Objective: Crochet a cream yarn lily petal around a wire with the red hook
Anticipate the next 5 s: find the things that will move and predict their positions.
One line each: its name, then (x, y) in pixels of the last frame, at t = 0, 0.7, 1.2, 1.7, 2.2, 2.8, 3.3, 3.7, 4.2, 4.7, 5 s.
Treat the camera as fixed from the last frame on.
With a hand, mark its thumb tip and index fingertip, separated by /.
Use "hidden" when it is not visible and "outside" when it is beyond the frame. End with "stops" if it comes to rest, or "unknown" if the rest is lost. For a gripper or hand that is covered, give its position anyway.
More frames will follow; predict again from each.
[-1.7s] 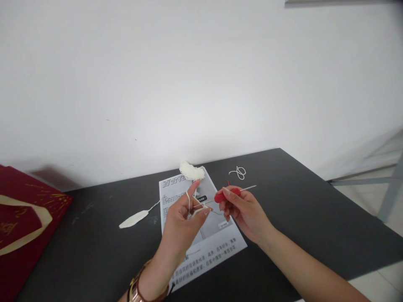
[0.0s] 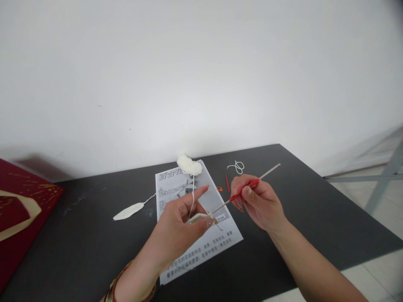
red-handled crochet hook: (244, 190) (242, 227) (234, 221) (229, 211) (228, 213) (234, 210) (242, 197) (243, 198) (234, 189) (226, 186) (226, 187)
unfinished cream petal on wire: (202, 216) (196, 205) (197, 197) (197, 193) (196, 193) (196, 195) (198, 201) (199, 214) (200, 210) (192, 195) (193, 194)
left hand: (217, 218)/(213, 194) (207, 202)/(197, 181) (203, 194)/(188, 178) (203, 193)/(192, 176) (203, 193)/(195, 172) (203, 192)/(196, 172) (206, 201)/(200, 178) (205, 217)/(209, 216) (206, 211)/(210, 212) (205, 200)/(205, 180) (200, 194)/(204, 179)
right hand: (243, 187)/(237, 195) (229, 225)/(219, 219) (224, 217)/(215, 211) (225, 215)/(213, 209) (224, 213)/(212, 208) (224, 208)/(215, 202) (234, 197)/(226, 196) (238, 199)/(229, 201) (232, 182)/(226, 190) (224, 181)/(220, 186) (223, 182)/(219, 187)

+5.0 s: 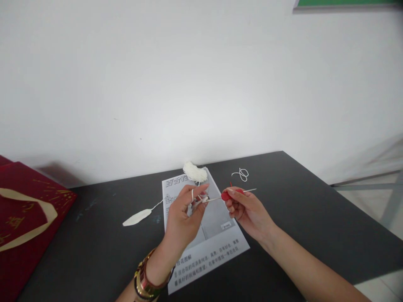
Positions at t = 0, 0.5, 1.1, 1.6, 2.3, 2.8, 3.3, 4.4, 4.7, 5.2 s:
red-handled crochet hook: (231, 195) (230, 197) (231, 198) (237, 212) (243, 208) (245, 207) (244, 209) (239, 201) (237, 197) (234, 196)
unfinished cream petal on wire: (200, 201) (205, 205) (205, 203) (205, 206) (198, 209) (197, 211) (197, 214) (203, 207) stops
left hand: (206, 202)/(210, 187) (212, 205)/(209, 188) (212, 201)/(203, 185) (211, 207)/(209, 187) (206, 213)/(206, 188) (205, 214)/(207, 194) (204, 220)/(209, 200) (212, 204)/(204, 181) (212, 205)/(199, 176) (212, 205)/(200, 180)
right hand: (228, 190)/(225, 194) (227, 192)/(223, 195) (226, 195)/(222, 196) (228, 214)/(222, 209) (237, 211)/(232, 208) (238, 211)/(233, 208) (238, 212)/(232, 210) (235, 195)/(231, 195) (233, 190)/(230, 195) (233, 192)/(227, 193)

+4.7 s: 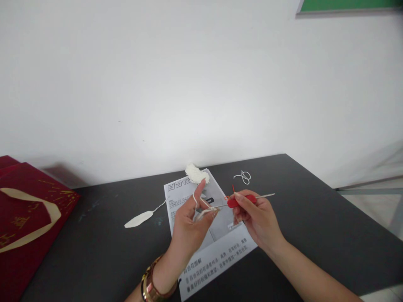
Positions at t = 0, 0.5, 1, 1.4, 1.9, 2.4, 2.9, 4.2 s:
red-handled crochet hook: (241, 200) (238, 200) (235, 227) (241, 213) (251, 212) (248, 209) (251, 212) (230, 201)
unfinished cream petal on wire: (206, 211) (206, 209) (206, 206) (206, 211) (201, 215) (200, 217) (200, 221) (208, 214)
left hand: (215, 208)/(201, 179) (215, 208)/(203, 183) (214, 206)/(201, 184) (213, 215)/(211, 185) (209, 220)/(208, 188) (210, 223)/(210, 193) (207, 230)/(215, 205) (220, 217)/(216, 192)
right hand: (236, 193)/(233, 198) (236, 195)/(230, 196) (228, 225)/(221, 216) (236, 217)/(230, 213) (246, 215)/(240, 212) (245, 212)/(239, 209) (249, 217)/(242, 215) (229, 194)/(224, 200)

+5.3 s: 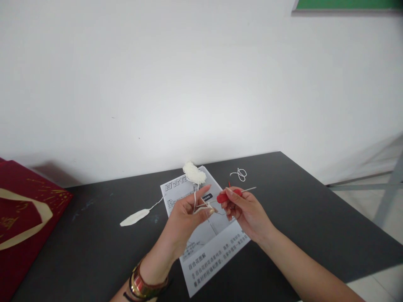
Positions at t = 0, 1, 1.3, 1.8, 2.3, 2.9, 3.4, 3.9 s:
red-handled crochet hook: (227, 195) (227, 194) (229, 196) (232, 215) (230, 198) (244, 199) (250, 202) (243, 224)
unfinished cream petal on wire: (205, 209) (202, 207) (201, 207) (202, 207) (201, 215) (203, 219) (203, 219) (201, 214)
left hand: (215, 208)/(210, 187) (212, 203)/(203, 181) (213, 203)/(197, 180) (213, 205)/(201, 183) (219, 216)/(204, 186) (220, 223)/(213, 192) (217, 221)/(208, 189) (211, 213)/(212, 202)
right hand: (228, 189)/(221, 196) (228, 188)/(221, 194) (226, 193)/(220, 198) (225, 215)/(219, 208) (232, 192)/(226, 198) (244, 194)/(239, 202) (246, 203)/(239, 207) (233, 227)/(225, 224)

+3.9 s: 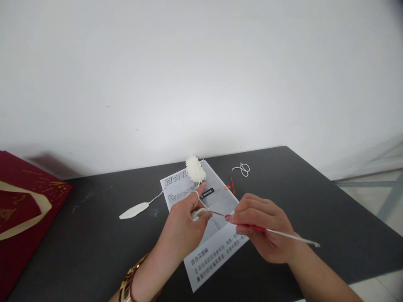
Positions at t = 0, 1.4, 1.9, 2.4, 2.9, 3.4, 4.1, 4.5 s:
red-handled crochet hook: (249, 226) (228, 228) (242, 222) (254, 209) (256, 210) (245, 193) (231, 192) (231, 193)
unfinished cream petal on wire: (201, 211) (202, 197) (202, 200) (203, 203) (205, 218) (205, 215) (195, 202) (204, 201)
left hand: (213, 210)/(214, 199) (208, 196)/(196, 175) (209, 198)/(213, 194) (211, 205)/(210, 184) (211, 223)/(217, 222) (209, 216)/(217, 218) (208, 200)/(212, 190) (216, 202)/(211, 184)
right hand: (237, 228)/(228, 225) (228, 233)/(214, 223) (234, 220)/(224, 215) (244, 212)/(235, 208) (249, 213)/(241, 215) (243, 186)/(239, 194) (229, 186)/(224, 189) (229, 187)/(225, 190)

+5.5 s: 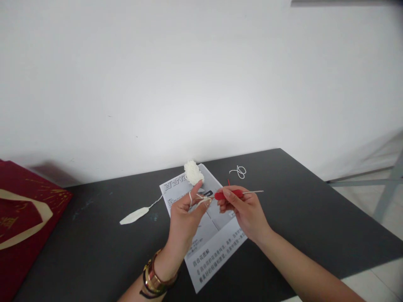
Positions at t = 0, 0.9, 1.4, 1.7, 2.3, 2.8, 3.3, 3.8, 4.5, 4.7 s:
red-handled crochet hook: (228, 195) (238, 204) (242, 202) (241, 200) (243, 210) (244, 211) (242, 206) (243, 206) (228, 193) (229, 194)
unfinished cream petal on wire: (201, 201) (202, 208) (197, 210) (195, 212) (194, 222) (196, 224) (198, 226) (198, 229) (209, 207) (209, 208)
left hand: (210, 199)/(201, 182) (209, 211)/(207, 186) (204, 213)/(205, 188) (202, 218)/(205, 192) (198, 230)/(208, 204) (204, 232)/(211, 207) (205, 233)/(211, 220) (202, 239)/(214, 220) (216, 206)/(214, 190) (216, 206)/(218, 198)
right hand: (225, 192)/(219, 193) (233, 207)/(227, 203) (239, 204)/(233, 202) (240, 201)/(232, 200) (242, 216)/(233, 214) (241, 217)/(234, 216) (242, 210)/(234, 210) (243, 209)/(236, 211) (226, 187)/(223, 191) (227, 189)/(224, 192)

